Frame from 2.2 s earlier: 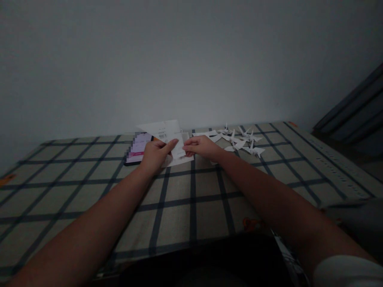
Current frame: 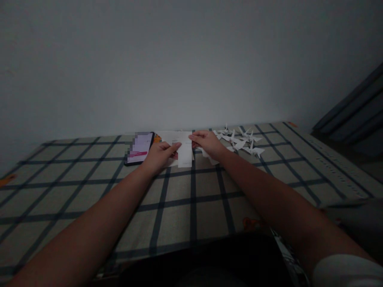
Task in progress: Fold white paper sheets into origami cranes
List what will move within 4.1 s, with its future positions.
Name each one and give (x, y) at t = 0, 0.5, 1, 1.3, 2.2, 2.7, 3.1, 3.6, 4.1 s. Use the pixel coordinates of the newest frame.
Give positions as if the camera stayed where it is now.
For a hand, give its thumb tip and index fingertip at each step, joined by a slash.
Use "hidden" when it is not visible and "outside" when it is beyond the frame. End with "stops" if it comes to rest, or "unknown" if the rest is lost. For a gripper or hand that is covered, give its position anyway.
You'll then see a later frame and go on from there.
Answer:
white printed paper sheet: (181, 141) (180, 141) (176, 139) (175, 139) (171, 137) (178, 139) (178, 139) (181, 147) (185, 159)
left hand: (182, 145)/(177, 155) (181, 144)/(176, 154) (182, 145)/(178, 151) (184, 147)/(180, 146) (180, 144)/(177, 142) (180, 141)/(179, 142) (181, 142)/(180, 144) (144, 124)/(166, 133) (181, 146)/(180, 147)
right hand: (187, 137)/(189, 141) (187, 137)/(188, 141) (185, 142)/(186, 142) (185, 141)/(188, 143) (186, 140)/(188, 144) (187, 137)/(189, 134) (188, 135)/(189, 135) (188, 136)/(190, 139) (184, 146)/(185, 147)

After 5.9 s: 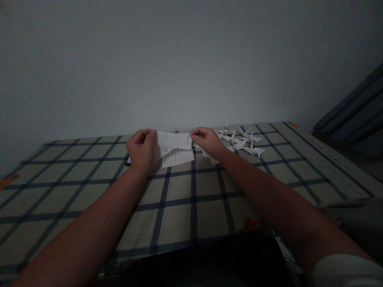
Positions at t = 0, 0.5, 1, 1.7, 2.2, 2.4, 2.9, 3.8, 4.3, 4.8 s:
white printed paper sheet: (174, 142) (175, 146) (182, 146) (176, 149) (177, 152) (179, 155) (178, 160) (180, 172) stops
left hand: (155, 133)/(154, 135) (166, 139)/(164, 143) (179, 144)/(178, 135) (178, 143)/(174, 141) (176, 145)/(174, 139) (171, 138)/(179, 136) (167, 132)/(180, 141) (182, 149)/(180, 149) stops
right hand: (191, 138)/(191, 138) (186, 131)/(184, 140) (186, 147)/(189, 150) (187, 133)/(187, 134) (187, 138)/(188, 137) (188, 138)/(188, 137) (185, 138)/(185, 137) (183, 146)/(182, 147) stops

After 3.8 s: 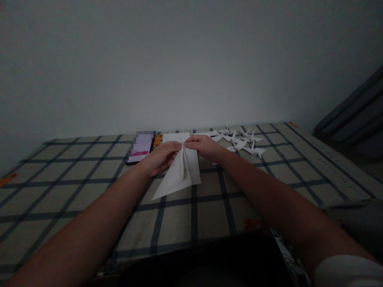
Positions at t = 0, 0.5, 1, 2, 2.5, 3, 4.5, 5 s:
white printed paper sheet: (180, 171) (180, 172) (182, 173) (180, 168) (180, 166) (180, 166) (180, 160) (178, 158)

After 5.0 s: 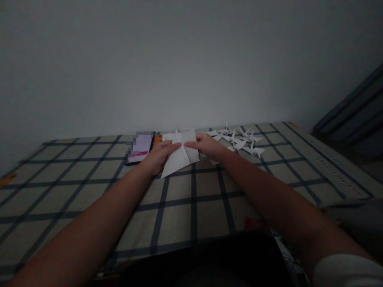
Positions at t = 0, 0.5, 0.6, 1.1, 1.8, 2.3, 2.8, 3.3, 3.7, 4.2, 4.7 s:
white printed paper sheet: (178, 158) (177, 159) (176, 159) (176, 157) (174, 155) (174, 154) (173, 151) (172, 149) (171, 146) (171, 147) (168, 143)
white paper strip: hidden hidden hidden hidden (193, 141) (188, 135) (188, 132) (186, 132) (192, 135) (182, 130) (185, 126)
left hand: (183, 145)/(183, 145) (185, 148)/(184, 148) (185, 148)/(184, 148) (184, 146)/(183, 147) (183, 146)/(182, 146) (184, 149)/(183, 147) (182, 147)/(182, 144) (184, 148)/(183, 143) (183, 147)/(182, 142) (184, 148)/(182, 140) (180, 143)/(178, 136)
right hand: (184, 146)/(184, 145) (184, 147)/(182, 145) (184, 147)/(183, 145) (183, 147)/(184, 145) (183, 147)/(184, 146) (184, 148)/(183, 146) (184, 147)/(185, 147) (185, 147)/(185, 147) (184, 146)/(191, 148) (186, 144)/(192, 147) (189, 134)/(191, 140)

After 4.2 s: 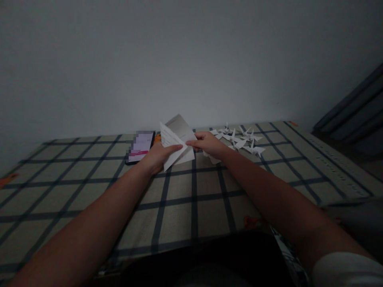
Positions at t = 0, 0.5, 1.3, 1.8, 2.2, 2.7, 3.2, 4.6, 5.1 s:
white printed paper sheet: (171, 146) (168, 143) (170, 144) (172, 146) (177, 148) (185, 147) (181, 138) (178, 140) (180, 144)
white paper strip: (183, 129) (185, 125) (204, 141) (207, 133) stops
left hand: (184, 147)/(182, 139) (180, 143)/(178, 135) (181, 145)/(179, 140) (172, 133)/(178, 138) (177, 137)/(177, 141) (188, 151)/(187, 140) (174, 139)/(175, 134) (184, 146)/(176, 130) (185, 146)/(183, 137)
right hand: (186, 144)/(192, 146) (189, 134)/(191, 139) (211, 143)/(216, 152) (179, 142)/(185, 152) (185, 143)/(186, 145) (185, 139)/(192, 143) (193, 134)/(198, 134) (186, 143)/(187, 149) (187, 139)/(191, 140)

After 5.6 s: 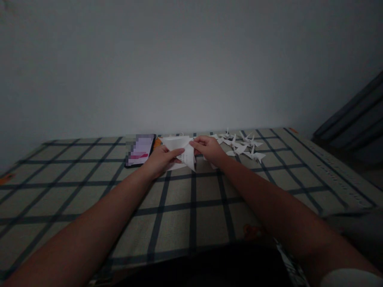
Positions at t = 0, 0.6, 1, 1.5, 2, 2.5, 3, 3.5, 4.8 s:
left hand: (185, 151)/(184, 148) (184, 151)/(183, 149) (185, 148)/(177, 155) (180, 144)/(177, 147) (177, 140)/(175, 142) (171, 137)/(170, 139) (165, 135)/(164, 137) (183, 145)/(180, 152) (186, 152)/(184, 157)

